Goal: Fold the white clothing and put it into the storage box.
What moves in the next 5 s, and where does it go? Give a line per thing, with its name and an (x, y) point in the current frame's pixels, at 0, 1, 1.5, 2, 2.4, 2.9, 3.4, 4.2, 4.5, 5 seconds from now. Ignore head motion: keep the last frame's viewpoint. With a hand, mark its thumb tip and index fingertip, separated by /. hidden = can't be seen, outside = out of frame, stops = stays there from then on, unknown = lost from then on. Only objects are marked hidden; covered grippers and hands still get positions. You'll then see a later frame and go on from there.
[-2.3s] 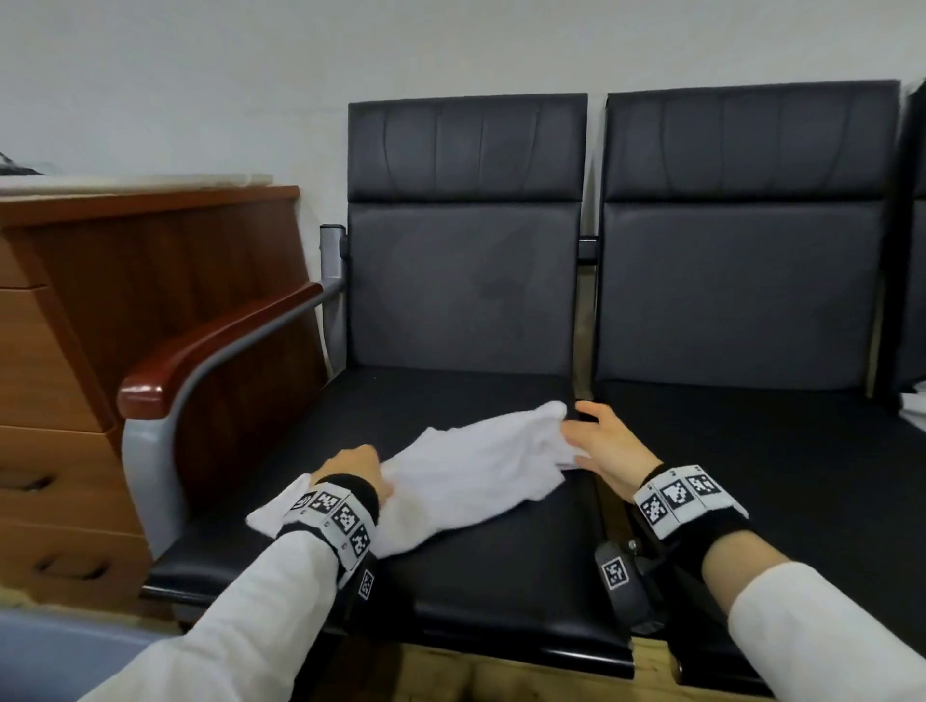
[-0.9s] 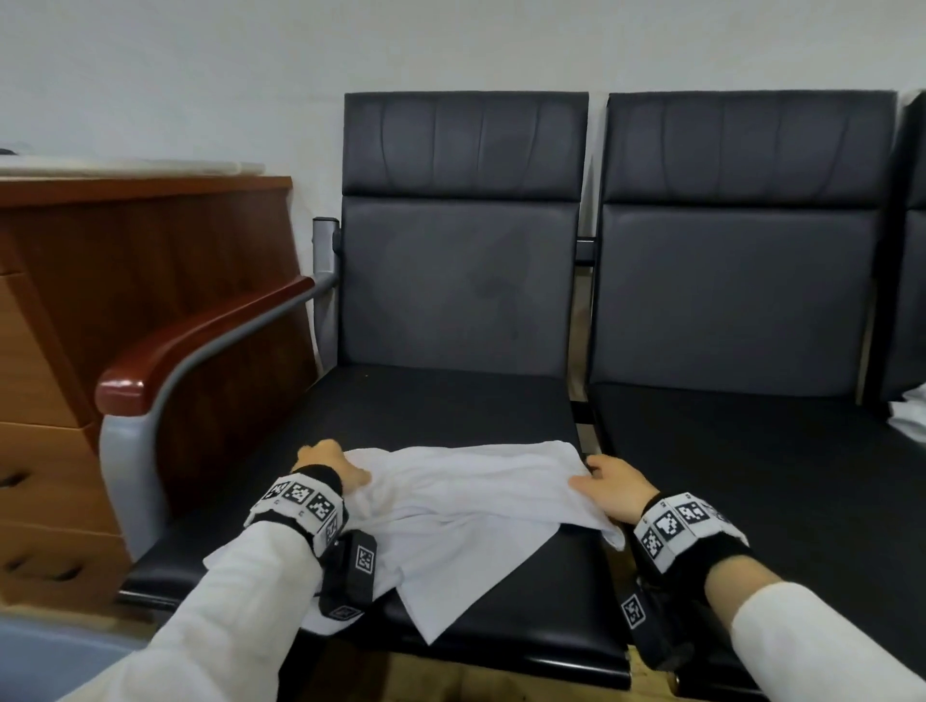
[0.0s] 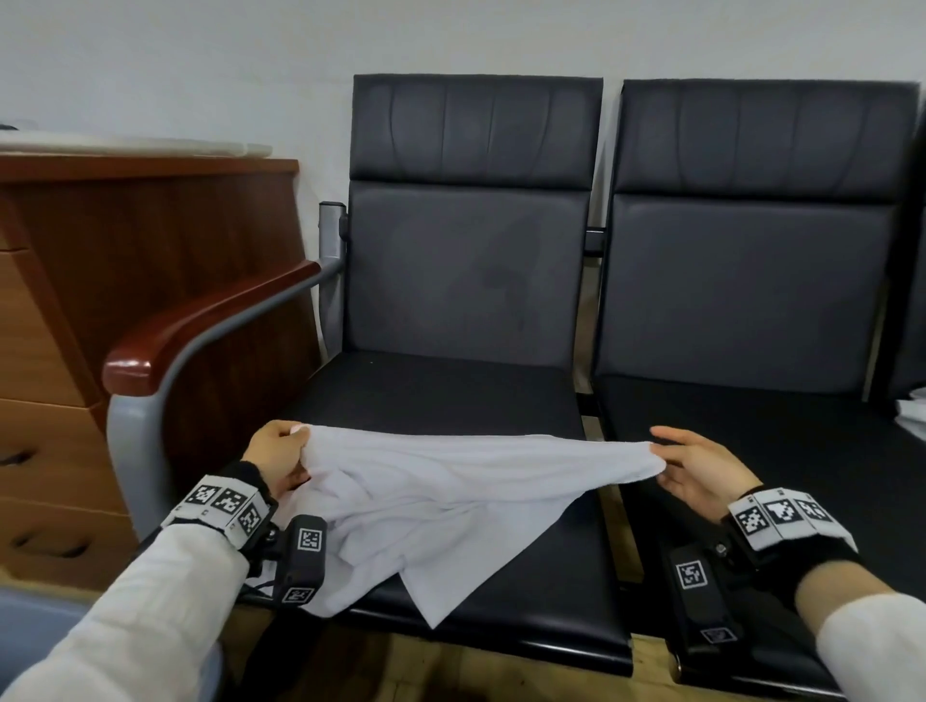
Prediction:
white cloth: (441, 499) (445, 501) (422, 450) (467, 267) (469, 365) (477, 335) (463, 331) (457, 490) (445, 486) (475, 487)
left hand: (300, 430)/(307, 430) (309, 451)/(314, 436) (233, 310)/(246, 319) outside outside (198, 72)/(211, 88) (187, 199)/(207, 210) (245, 400)/(262, 405) (298, 401)/(297, 400) (398, 409)/(406, 414)
right hand: (650, 450)/(644, 430) (644, 462)/(630, 448) (692, 337)/(680, 337) outside outside (767, 110)/(757, 88) (717, 285)/(700, 277) (654, 410)/(641, 405) (602, 425)/(604, 419) (560, 468)/(596, 483)

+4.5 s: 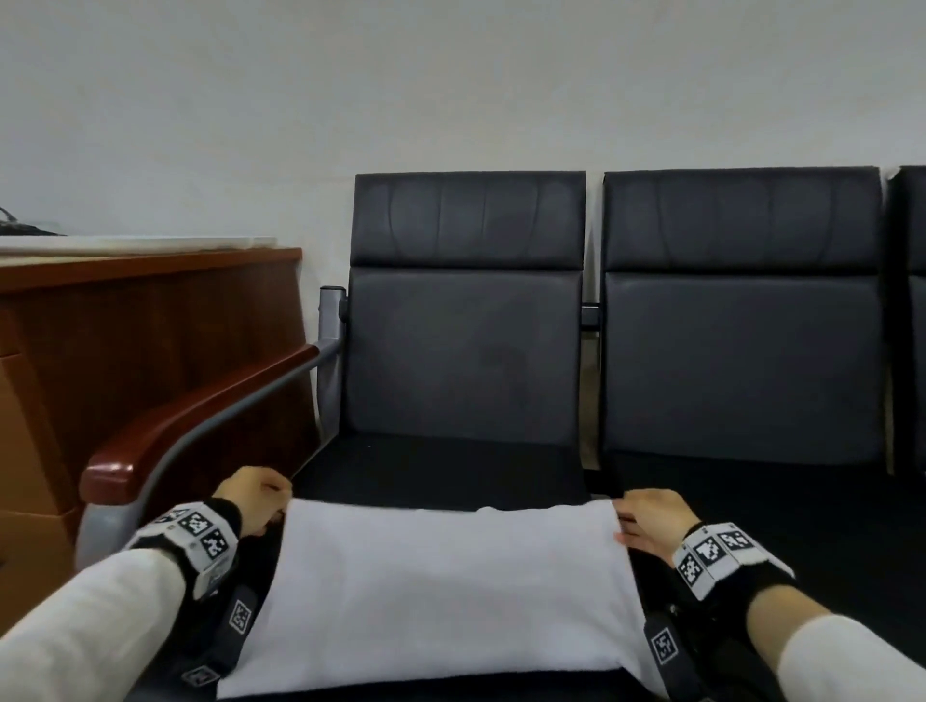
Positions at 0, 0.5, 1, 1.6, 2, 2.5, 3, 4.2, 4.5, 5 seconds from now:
white cloth: (449, 593) (484, 591) (489, 593) (453, 584) (432, 591) (417, 596) (448, 583) (434, 561) (427, 566) (441, 564)
left hand: (289, 499)/(288, 496) (396, 506)/(405, 512) (462, 553)/(475, 556) (397, 509)/(421, 543) (396, 558)/(396, 552) (340, 586)/(316, 541) (450, 586)/(439, 565) (399, 540)/(406, 537) (387, 556)/(367, 559) (439, 537)/(432, 534)
right hand: (616, 515)/(619, 508) (575, 567)/(616, 582) (623, 510)/(607, 525) (451, 484)/(447, 469) (467, 514)/(475, 494) (494, 584)/(500, 547) (494, 625)/(512, 601) (499, 555)/(473, 524) (473, 589)/(439, 565) (485, 545)/(473, 561)

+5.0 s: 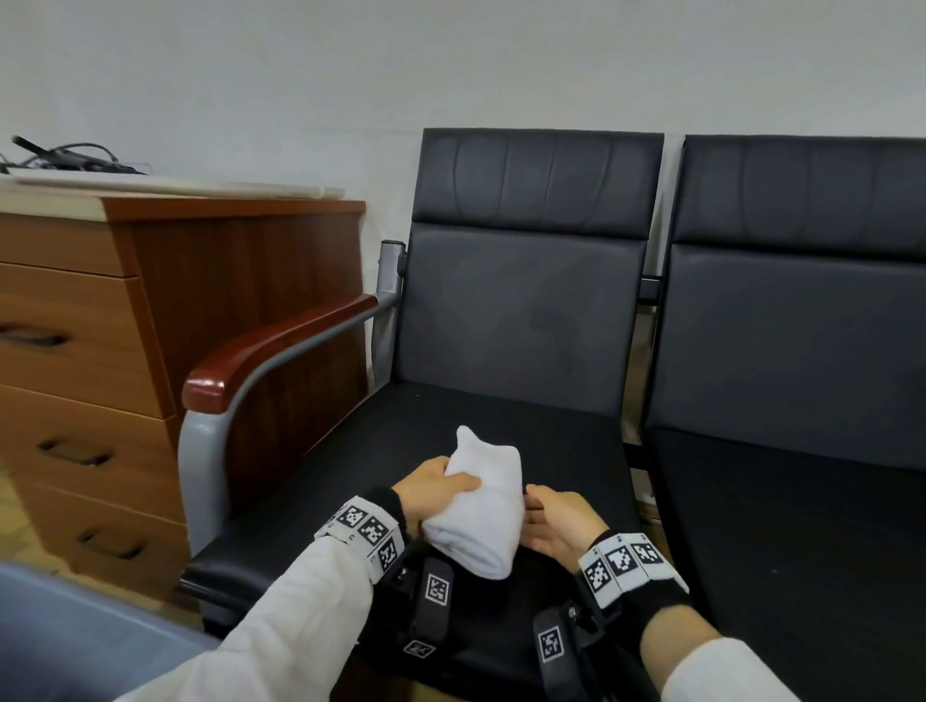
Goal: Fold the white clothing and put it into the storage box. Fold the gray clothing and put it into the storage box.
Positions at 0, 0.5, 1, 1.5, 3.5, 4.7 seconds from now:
white cloth: (480, 504) (508, 520) (480, 477) (121, 548) outside hidden
left hand: (482, 477)/(475, 476) (486, 488)/(492, 521) (397, 454)/(399, 453) outside (110, 532)/(134, 538) (834, 525)/(814, 533)
right hand: (524, 491)/(511, 503) (550, 469)/(548, 483) (537, 457)/(535, 443) (222, 484)/(227, 439) (207, 500)/(195, 486) outside

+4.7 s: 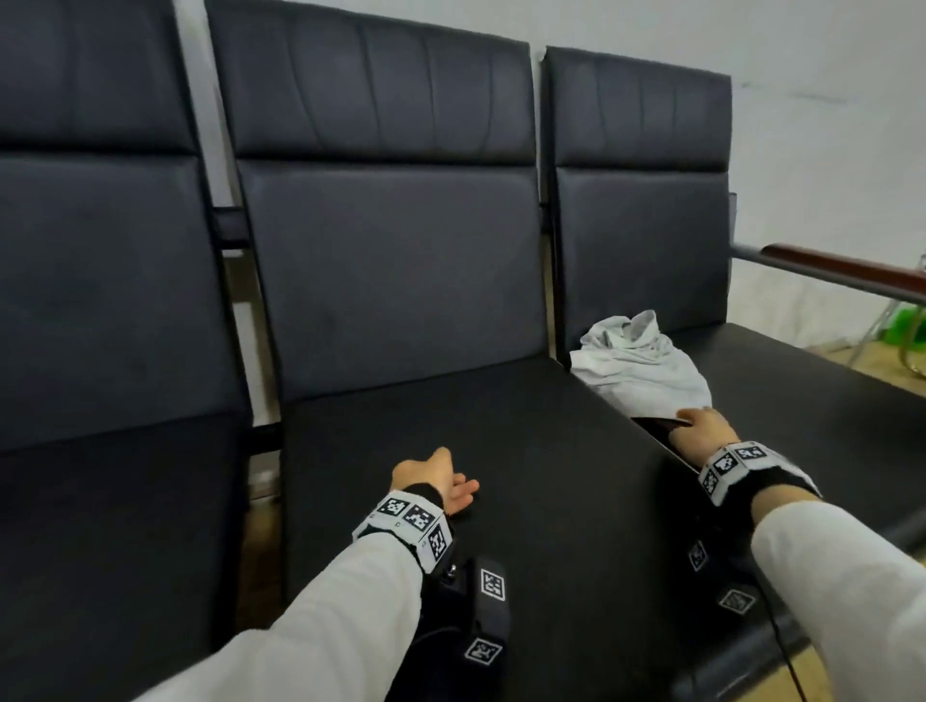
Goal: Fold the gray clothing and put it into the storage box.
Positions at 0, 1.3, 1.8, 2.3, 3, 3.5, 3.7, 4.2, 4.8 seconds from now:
light gray cloth: (639, 369) (487, 447) (16, 606) outside outside outside outside outside outside
left hand: (446, 458)/(440, 467) (495, 443)/(428, 392) (11, 553)/outside outside outside outside/(18, 677) outside outside outside
right hand: (675, 434)/(677, 415) (491, 253)/(455, 193) outside outside/(85, 622) (58, 620)/(31, 655) outside (164, 652)/(155, 651) outside/(217, 634) (209, 697)/(207, 688)

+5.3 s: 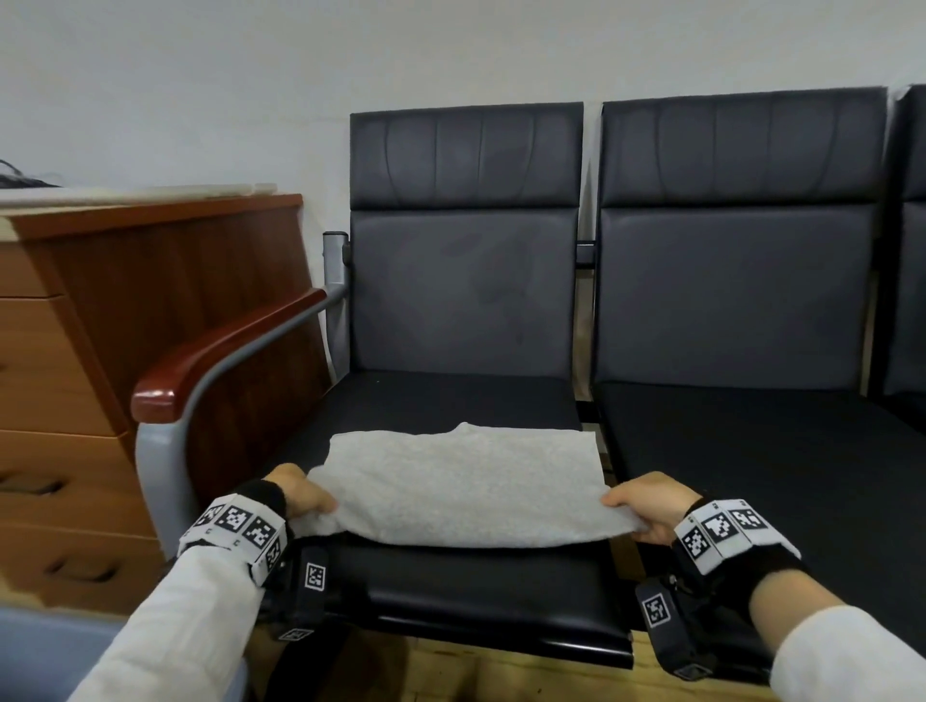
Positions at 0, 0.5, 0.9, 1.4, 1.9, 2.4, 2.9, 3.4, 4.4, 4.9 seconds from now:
light gray cloth: (466, 488) (469, 484) (475, 439) (464, 336) (455, 499) (457, 503) (458, 472) (443, 348) (467, 275) (454, 519)
left hand: (333, 506)/(305, 498) (338, 535)/(337, 448) (316, 439)/(322, 441) (287, 305)/(310, 310) (323, 438)/(330, 431) (348, 449)/(341, 444) (275, 399)/(272, 417) (170, 202)/(177, 224) (227, 198)/(242, 215) (225, 474)/(225, 489)
right hand: (606, 510)/(610, 513) (611, 503)/(581, 482) (633, 398)/(632, 400) (641, 307)/(628, 309) (591, 432)/(586, 428) (572, 439)/(567, 430) (635, 398)/(619, 398) (720, 244)/(699, 236) (686, 244)/(665, 240) (657, 473)/(638, 479)

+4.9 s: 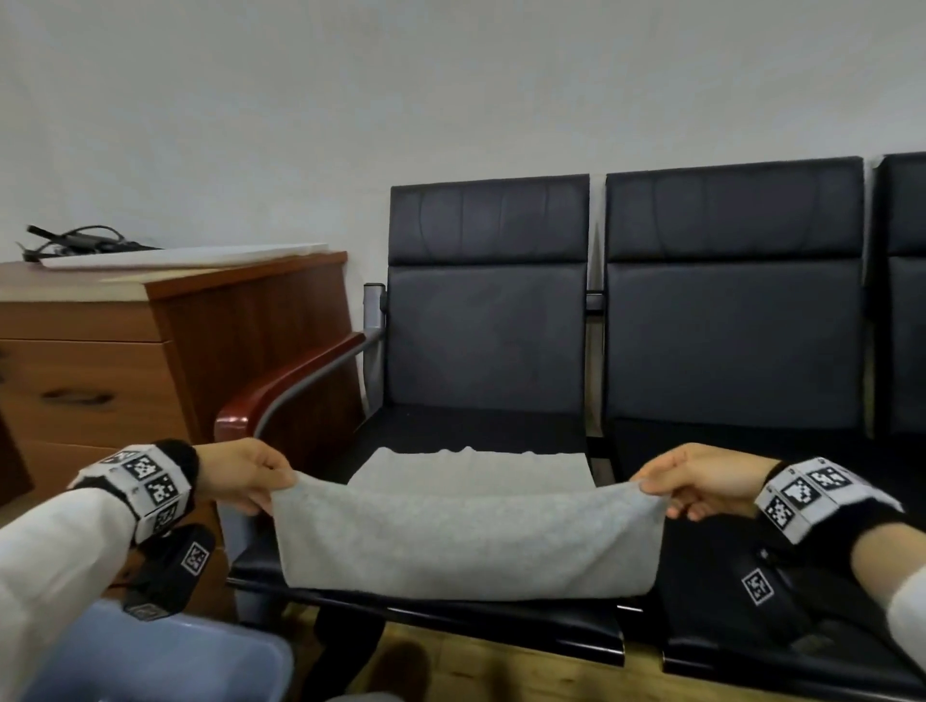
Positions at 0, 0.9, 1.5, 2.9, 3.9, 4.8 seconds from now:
light gray cloth: (470, 524) (468, 512) (469, 505) (455, 470) (465, 477) (428, 489)
left hand: (293, 481)/(293, 493) (390, 452)/(360, 452) (362, 449)/(356, 438) (415, 437)/(435, 461) (451, 449)/(462, 491) (420, 481)/(390, 486)
right hand: (639, 490)/(624, 496) (574, 465)/(584, 471) (578, 469)/(574, 463) (425, 448)/(433, 436) (472, 461)/(468, 458) (466, 479)/(463, 476)

